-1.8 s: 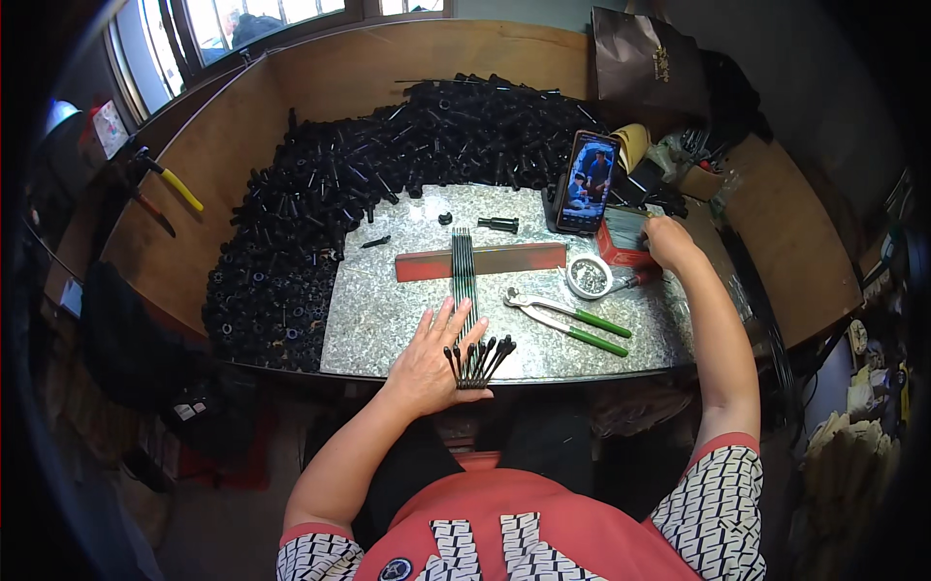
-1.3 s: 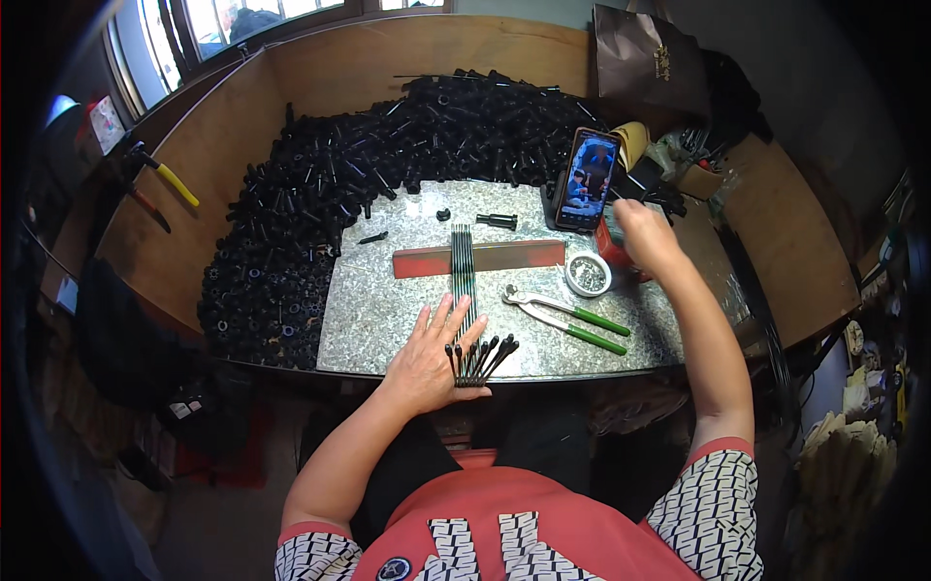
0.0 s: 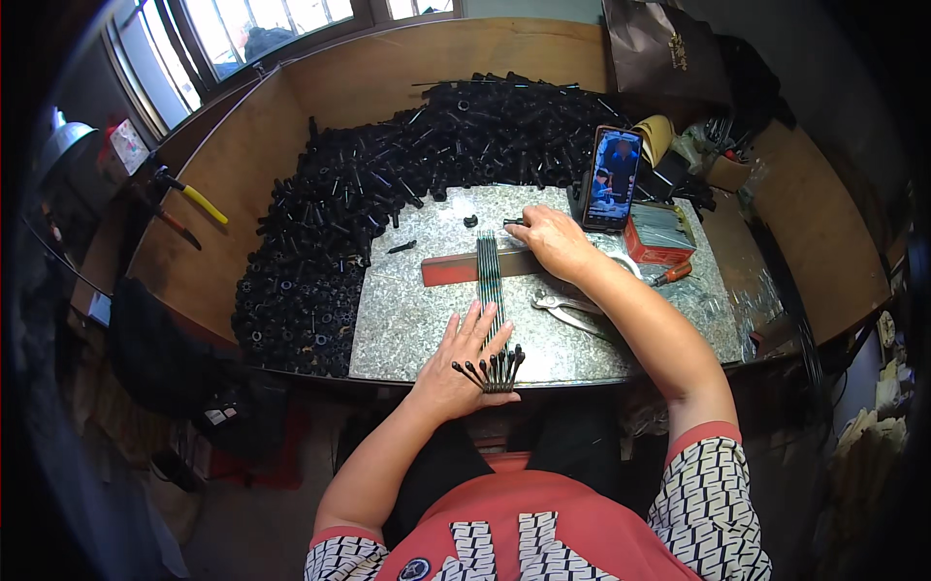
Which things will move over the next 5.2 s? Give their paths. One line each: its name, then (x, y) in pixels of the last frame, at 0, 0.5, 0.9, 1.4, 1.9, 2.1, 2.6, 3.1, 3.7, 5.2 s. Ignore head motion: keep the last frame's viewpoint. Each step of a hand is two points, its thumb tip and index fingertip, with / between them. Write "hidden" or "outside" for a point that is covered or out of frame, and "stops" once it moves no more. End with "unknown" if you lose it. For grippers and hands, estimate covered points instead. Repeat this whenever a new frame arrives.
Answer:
bundle of black umbrella ribs: (492, 312) (491, 312) (491, 312) (490, 312) (492, 315) (493, 336) (503, 350) (494, 363) stops
thin metal wire: hidden hidden hidden hidden hidden hidden (559, 322) (532, 347) (528, 343) (534, 354)
right hand: (522, 236)/(515, 230) (518, 236)/(506, 229) (515, 238)/(505, 229) (556, 238)/(533, 221) (671, 236)/(672, 235) (674, 232)/(675, 228) (596, 329)/(587, 321) (581, 360)/(550, 350) (587, 368)/(550, 343) (596, 355)/(570, 339)

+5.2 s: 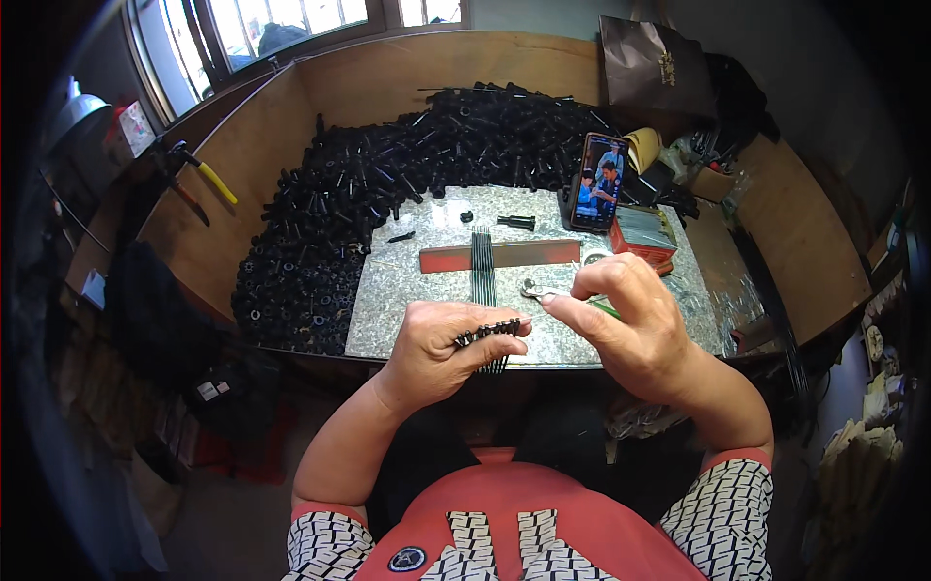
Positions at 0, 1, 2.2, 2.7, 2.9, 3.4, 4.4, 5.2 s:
bundle of black umbrella ribs: (487, 327) (500, 322) (494, 341) (562, 325) (528, 354) (529, 372) (519, 361) (505, 359)
left hand: (516, 339)/(520, 322) (501, 406)/(505, 333) (447, 317)/(468, 317) (517, 395)/(528, 383) (494, 338)/(475, 284) (539, 348)/(544, 284) (349, 253)/(346, 235) (425, 276)/(424, 268)
right hand: (580, 317)/(556, 296) (531, 331)/(534, 309) (545, 325)/(510, 327) (531, 345)/(533, 347) (499, 391)/(503, 386) (518, 409)/(498, 394) (511, 352)/(510, 364) (496, 349)/(495, 361)

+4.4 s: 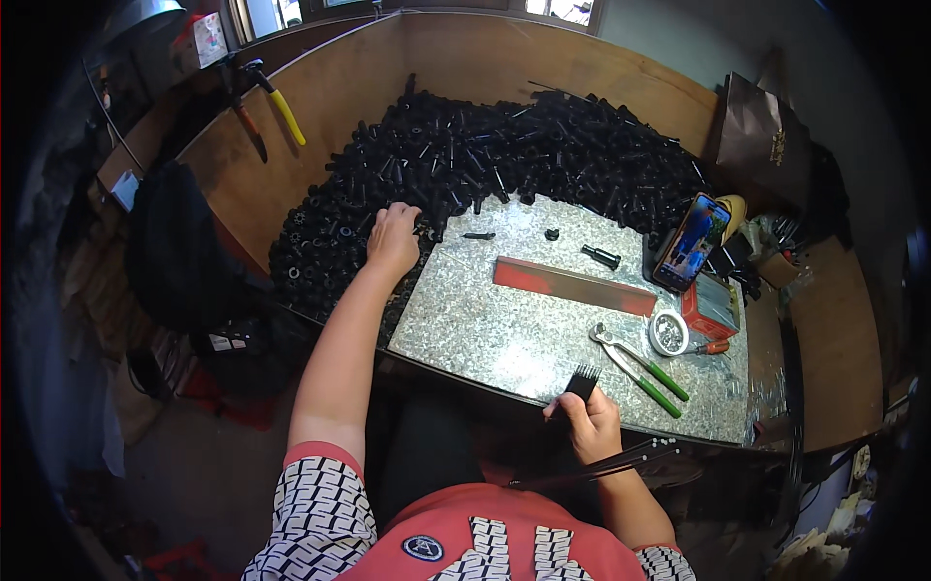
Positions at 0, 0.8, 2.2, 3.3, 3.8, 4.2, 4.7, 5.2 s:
bundle of black umbrella ribs: (570, 404) (559, 399) (543, 404) (549, 407) (549, 413) (538, 420) (538, 426) (535, 416)
black plastic umbrella top notch: hidden (496, 297) (535, 352) (548, 360) (555, 369) (543, 367) (536, 366) (539, 359)
thin metal wire: hidden hidden (545, 366) (542, 365) (554, 376) (567, 375) hidden hidden
left hand: (414, 232)/(417, 211) (505, 292)/(505, 282) (531, 349)/(545, 326) (543, 377)/(554, 358) (543, 387)/(556, 370) (530, 380)/(548, 374) (519, 370)/(549, 366) (521, 365)/(551, 368)
right hand: (565, 394)/(559, 404) (553, 388)/(547, 399) (537, 394)/(531, 399) (537, 405)/(537, 405) (541, 410)/(536, 408) (530, 410)/(529, 414) (536, 401)/(539, 417) (539, 398)/(537, 411)

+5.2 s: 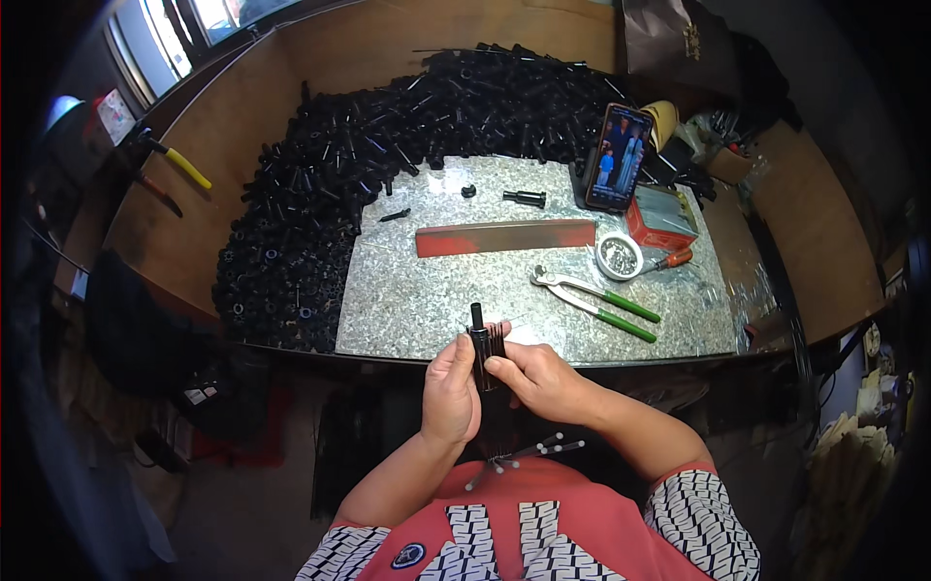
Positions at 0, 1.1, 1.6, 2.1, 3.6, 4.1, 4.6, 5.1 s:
bundle of black umbrella ribs: (492, 381) (499, 371) (503, 371) (503, 374) (489, 396) (471, 399) (465, 400) (463, 389)
black plastic runner tube: (524, 198) (501, 234) (494, 296) (488, 301) (475, 303) (453, 310) (449, 323) (441, 322)
black plastic umbrella top notch: (477, 322) (494, 316) (500, 329) (497, 331) hidden hidden hidden hidden
left hand: (459, 333)/(494, 328) (478, 329)/(509, 312) (487, 341)/(523, 338) (486, 340)/(522, 340) (466, 340)/(494, 327) (451, 350)/(473, 325) (458, 354)/(491, 333) (448, 354)/(485, 326)
right hand: (489, 362)/(496, 374) (507, 236)/(492, 192) (501, 306)/(493, 254) (490, 316)/(478, 270) (495, 361)/(511, 343) (480, 365)/(488, 386) (480, 373)/(483, 390) (474, 368)/(480, 385)

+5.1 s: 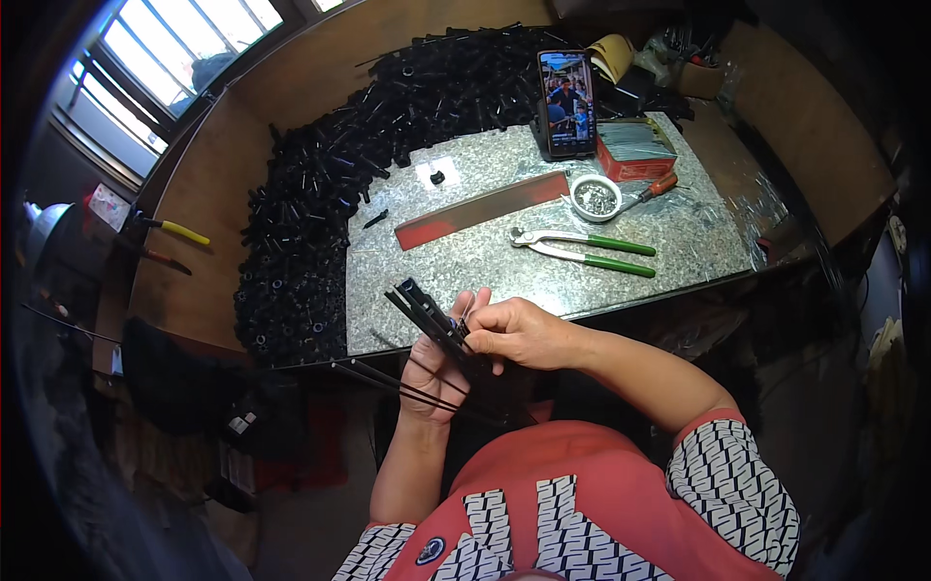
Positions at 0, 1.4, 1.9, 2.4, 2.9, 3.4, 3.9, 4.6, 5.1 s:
bundle of black umbrella ribs: (458, 363) (357, 337) (355, 338) (345, 330) (319, 329) (322, 340) (339, 353) (325, 341) (361, 356)
green-handled pincers: (582, 250) (582, 250) (582, 250) (582, 250) (582, 250) (582, 250) (582, 250) (576, 244) (505, 306)
black plastic runner tube: (425, 305) (365, 304) (369, 312) (361, 301) (328, 322) (334, 341) (344, 352) (339, 344) (373, 356)
thin metal wire: hidden (407, 321) (414, 324) (401, 321) (393, 328) (385, 334) (377, 341) (373, 339) (411, 352)
left hand: (435, 333)/(469, 300) (396, 333)/(380, 319) (391, 340)/(386, 311) (384, 332)/(372, 301) (372, 331)/(345, 313) (377, 341)/(357, 334) (384, 345)/(361, 332) (385, 341)/(375, 346) (441, 370)/(407, 349)
right hand: (462, 341)/(476, 357) (407, 349)/(430, 346) (412, 351)/(431, 349) (397, 342)/(424, 345) (381, 352)/(400, 349) (382, 357)/(401, 351) (413, 357)/(416, 330) (592, 270)/(605, 252) (541, 304)/(554, 284)

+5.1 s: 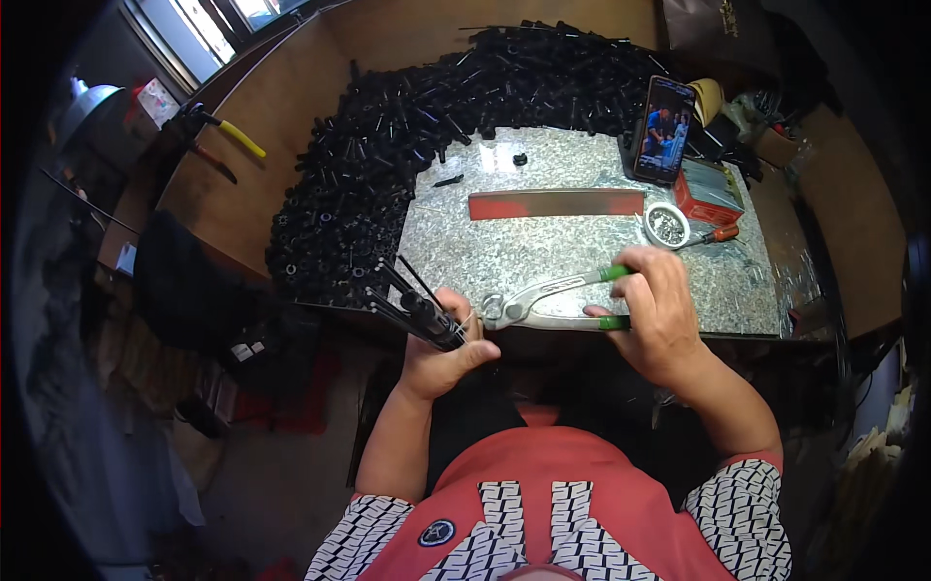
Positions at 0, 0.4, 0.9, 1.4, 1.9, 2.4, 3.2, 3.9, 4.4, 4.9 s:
bundle of black umbrella ribs: (415, 312) (433, 311) (451, 327) (435, 308) (461, 310) (462, 310) (445, 311) (464, 311) (406, 290) (452, 304)
green-handled pincers: (567, 302) (562, 306) (567, 394) (556, 390) (567, 385) (570, 368) (584, 353) (575, 362) (618, 307) (609, 312)
black plastic runner tube: (428, 315) (445, 315) (471, 328) (451, 312) (476, 313) (475, 315) (460, 315) (475, 316) (419, 299) (464, 312)
thin metal wire: (468, 321) (478, 326) (499, 343) (486, 336) (504, 339) (499, 331) (489, 317) hidden hidden (489, 334)
left hand: (495, 347)/(464, 317) (509, 360)/(474, 300) (507, 393)/(510, 336) (501, 373)/(498, 327) (508, 381)/(515, 327) (518, 382)/(507, 324) (500, 382)/(490, 311) (497, 358)/(490, 316) (432, 335)/(457, 320) (502, 378)/(489, 323)
right hand: (605, 309)/(626, 294) (596, 313)/(605, 287) (589, 446)/(580, 422) (573, 432)/(574, 423) (593, 415)/(592, 415) (598, 398)/(583, 401) (617, 371)/(629, 346) (592, 394)/(612, 359) (640, 340)/(670, 329) (657, 311)/(668, 289)

